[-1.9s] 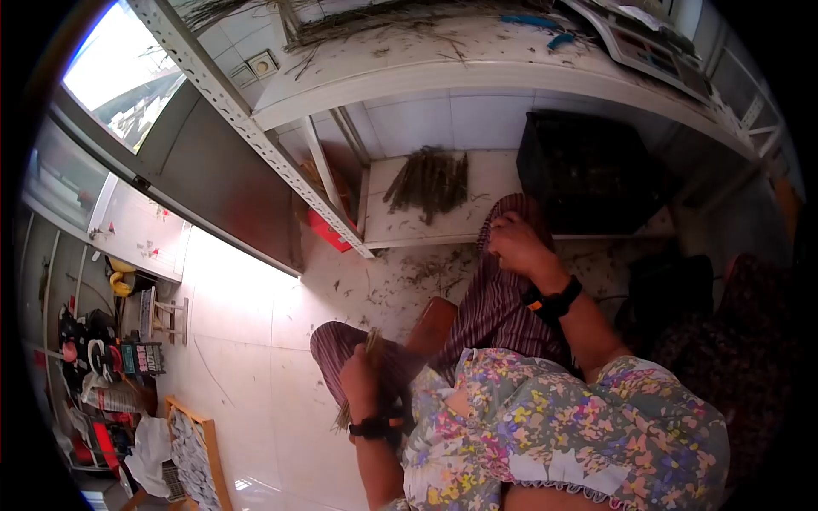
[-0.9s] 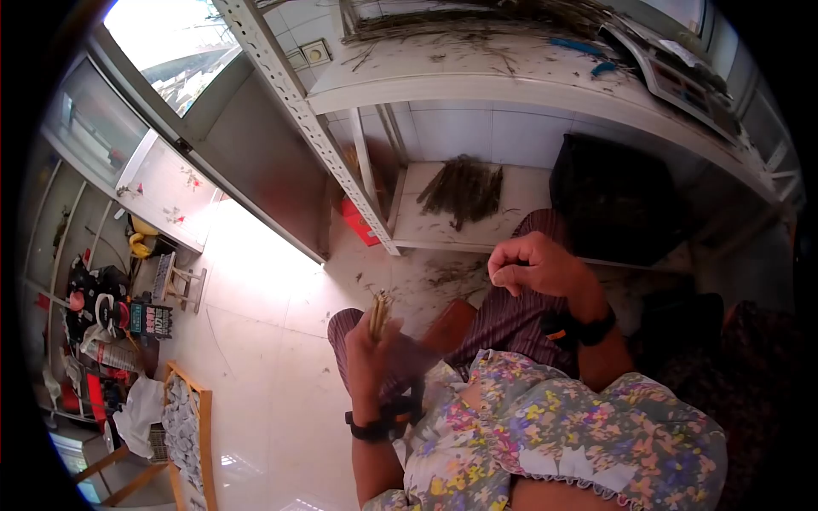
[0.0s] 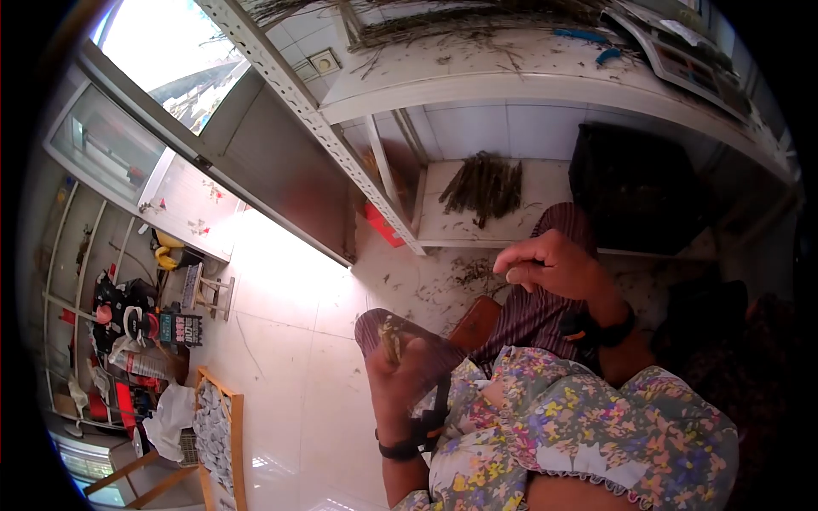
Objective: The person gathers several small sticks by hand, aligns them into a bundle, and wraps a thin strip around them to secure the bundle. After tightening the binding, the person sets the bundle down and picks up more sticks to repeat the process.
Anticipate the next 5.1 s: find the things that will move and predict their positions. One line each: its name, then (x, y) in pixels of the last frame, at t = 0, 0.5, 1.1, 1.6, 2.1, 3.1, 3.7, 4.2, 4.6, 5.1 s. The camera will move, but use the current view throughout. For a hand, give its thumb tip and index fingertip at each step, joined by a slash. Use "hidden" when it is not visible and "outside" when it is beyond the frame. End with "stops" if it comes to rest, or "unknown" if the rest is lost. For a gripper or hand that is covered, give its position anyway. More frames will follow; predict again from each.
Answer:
small bundle of sticks: (392, 347) (458, 338) (414, 346) (357, 361) (356, 371) (346, 352) (459, 317) (422, 327) (402, 332) (434, 332)
thin binding strip: hidden hidden hidden hidden hidden hidden (480, 292) (466, 313) (457, 322) (461, 323)
left hand: (421, 339)/(421, 345) (485, 341)/(480, 327) (443, 339)/(442, 340) (383, 350)/(384, 349) (364, 347)/(364, 347) (363, 343)/(364, 338) (487, 318)/(487, 302) (458, 321)/(458, 318) (436, 322)/(435, 316) (464, 327)/(463, 323)
right hand: (510, 279)/(498, 271) (484, 323)/(465, 308) (510, 279)/(505, 275) (549, 253)/(541, 248) (577, 226)/(566, 224) (577, 231)/(570, 220) (501, 299)/(484, 282) (485, 309)/(473, 295) (485, 310)/(474, 295) (480, 322)/(466, 303)

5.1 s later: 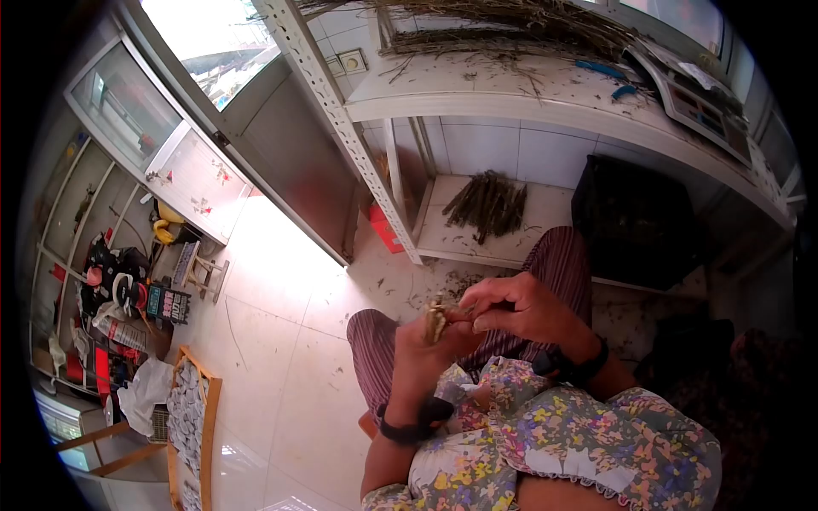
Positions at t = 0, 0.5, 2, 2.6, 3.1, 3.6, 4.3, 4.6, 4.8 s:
small bundle of sticks: (433, 327) (304, 378) (388, 338) (419, 334) (435, 333) (414, 336) (401, 341) (426, 359) (438, 369)
thin binding strip: (460, 321) (537, 227) hidden (455, 330) (451, 337) (456, 326) (461, 333) (463, 336) (463, 347)
left hand: (463, 325)/(462, 321) (307, 351)/(304, 350) (415, 337)/(414, 336) (452, 335)/(451, 322) (464, 343)/(463, 325) (441, 337)/(436, 343) (424, 332)/(415, 340) (455, 351)/(440, 348) (460, 359)/(456, 352)
right hand: (478, 322)/(466, 303) (553, 232)/(550, 221) (471, 325)/(471, 320) (468, 336)/(469, 329) (463, 340)/(463, 335) (475, 316)/(476, 312) (483, 328)/(486, 321) (477, 332)/(485, 327) (475, 327)/(481, 336)

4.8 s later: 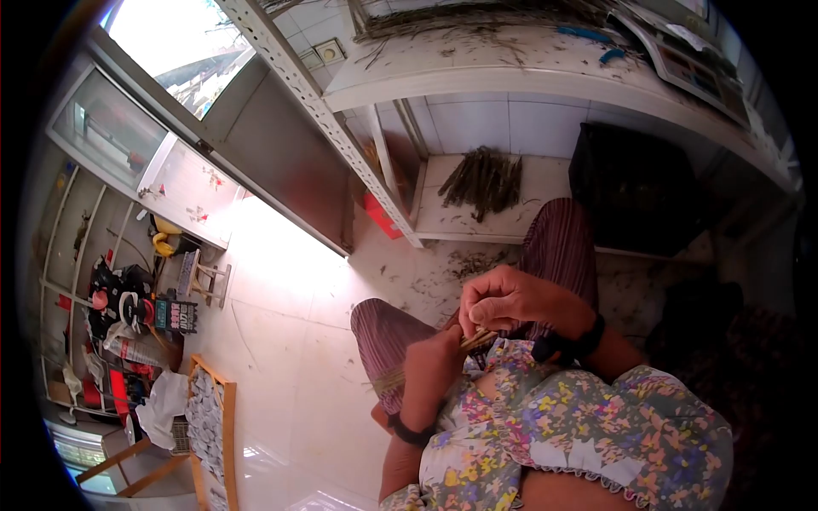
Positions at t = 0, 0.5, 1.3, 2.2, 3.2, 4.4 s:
small bundle of sticks: (441, 358) (460, 357) (425, 331) (420, 352) (446, 330) (430, 321)
thin binding strip: (464, 335) (463, 334) (445, 321) hidden hidden (446, 323)
left hand: (463, 346)/(458, 339) (485, 353)/(482, 340) (443, 328)/(437, 322) (442, 332)/(437, 329) (468, 336)/(466, 327) (436, 327)/(441, 326)
right hand: (472, 315)/(480, 324) (462, 313)/(474, 321) (459, 333)/(468, 323) (449, 373)/(462, 361) (458, 329)/(468, 312) (452, 315)/(459, 304)

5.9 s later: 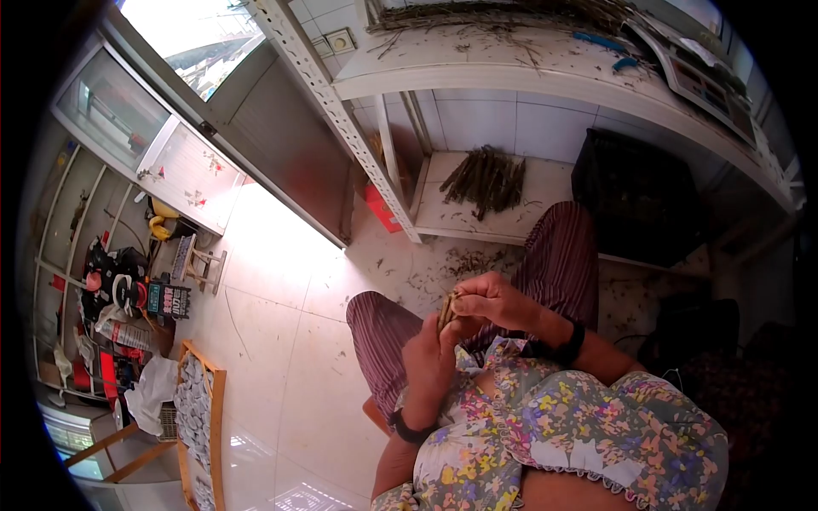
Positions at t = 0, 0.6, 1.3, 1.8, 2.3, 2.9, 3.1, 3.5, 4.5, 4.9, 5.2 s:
small bundle of sticks: (444, 321) (415, 347) (458, 359) (444, 320) (420, 313) (423, 312) (416, 311) (426, 310) (431, 313) (414, 312) (421, 313)
thin binding strip: hidden (443, 319) hidden hidden (457, 309) (445, 322) (438, 324) (446, 317) (444, 317) (442, 324) (441, 328)
left hand: (453, 324)/(444, 323) (437, 321)/(423, 327) (488, 361)/(478, 358) (448, 327)/(455, 315) (426, 316)/(434, 316) (428, 315)/(437, 315) (422, 315)/(432, 316) (431, 313)/(436, 314) (438, 317)/(439, 318) (418, 316)/(421, 323) (428, 316)/(431, 323)
right hand: (456, 306)/(462, 316) (454, 316)/(467, 326) (469, 281)/(480, 298) (449, 327)/(465, 313) (465, 281)/(462, 277) (458, 317)/(449, 307) (450, 321)/(449, 319) (478, 276)/(479, 298) (446, 307)/(457, 307) (463, 310)/(447, 323) (445, 326)/(445, 320)

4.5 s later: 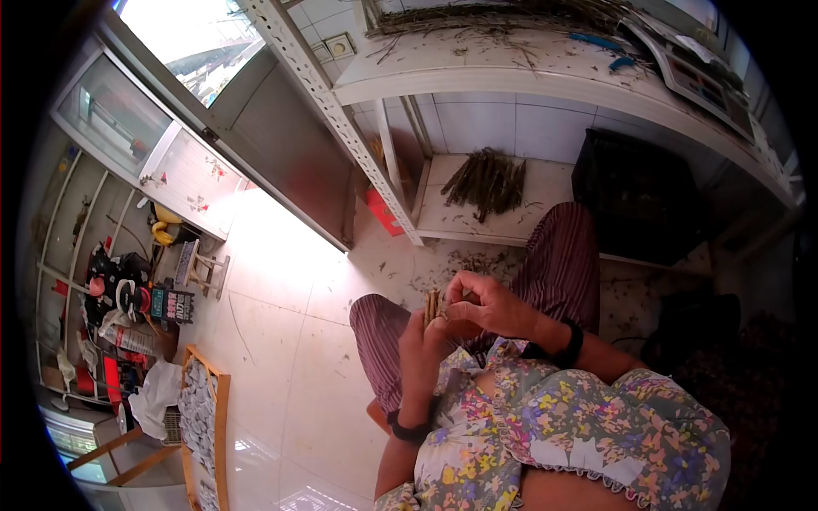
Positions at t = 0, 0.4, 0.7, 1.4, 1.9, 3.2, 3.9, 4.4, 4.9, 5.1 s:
small bundle of sticks: (432, 314) (415, 314) (423, 314) (426, 313) (442, 317) (418, 365) (449, 328) (452, 324) (448, 315) (427, 311)
left hand: (439, 318)/(441, 319) (420, 318)/(422, 324) (429, 317)/(432, 324) (431, 317)/(427, 318) (448, 318)/(437, 314) (470, 341)/(460, 336) (448, 334)/(461, 330) (456, 334)/(457, 330) (451, 324)/(446, 322) (432, 315)/(436, 318)
right hand: (446, 308)/(458, 308) (463, 310)/(448, 324) (446, 327)/(446, 321) (462, 305)/(469, 319) (468, 275)/(481, 303) (450, 334)/(463, 332) (466, 333)/(472, 313) (455, 329)/(465, 313) (454, 316)/(455, 306) (464, 297)/(463, 310)

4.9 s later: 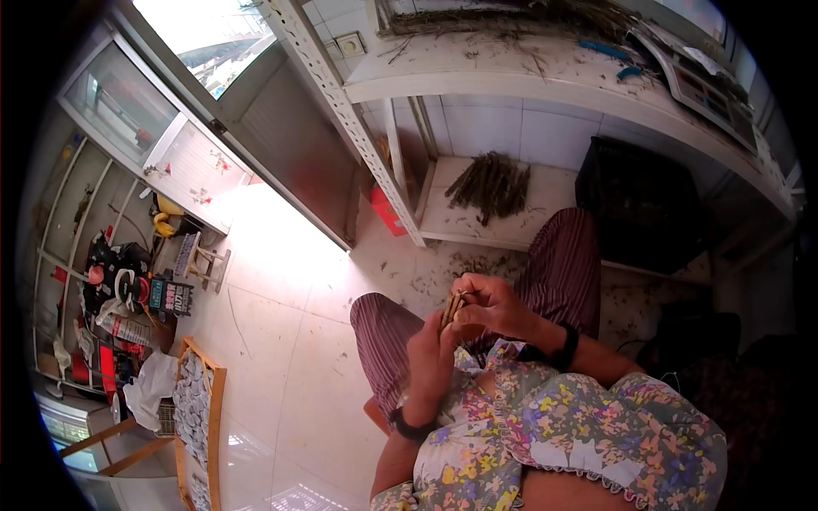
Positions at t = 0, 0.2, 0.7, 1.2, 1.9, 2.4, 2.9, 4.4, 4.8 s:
small bundle of sticks: (451, 314) (431, 310) (417, 310) (421, 336) (414, 363) (439, 317) (402, 310) hidden hidden
left hand: (454, 322)/(449, 321) (435, 313)/(439, 317) (423, 311)/(428, 324) (445, 317)/(429, 317) (465, 336)/(450, 334) (439, 319)/(450, 314) (404, 313)/(419, 314) (424, 318)/(432, 320) (430, 316)/(437, 319)
right hand: (457, 315)/(459, 305) (469, 296)/(466, 310) (453, 323)/(458, 325) (448, 336)/(462, 330) (459, 319)/(462, 316) (459, 310)/(456, 305) (493, 305)/(461, 266) (698, 472)/(586, 506) (707, 454)/(634, 506)

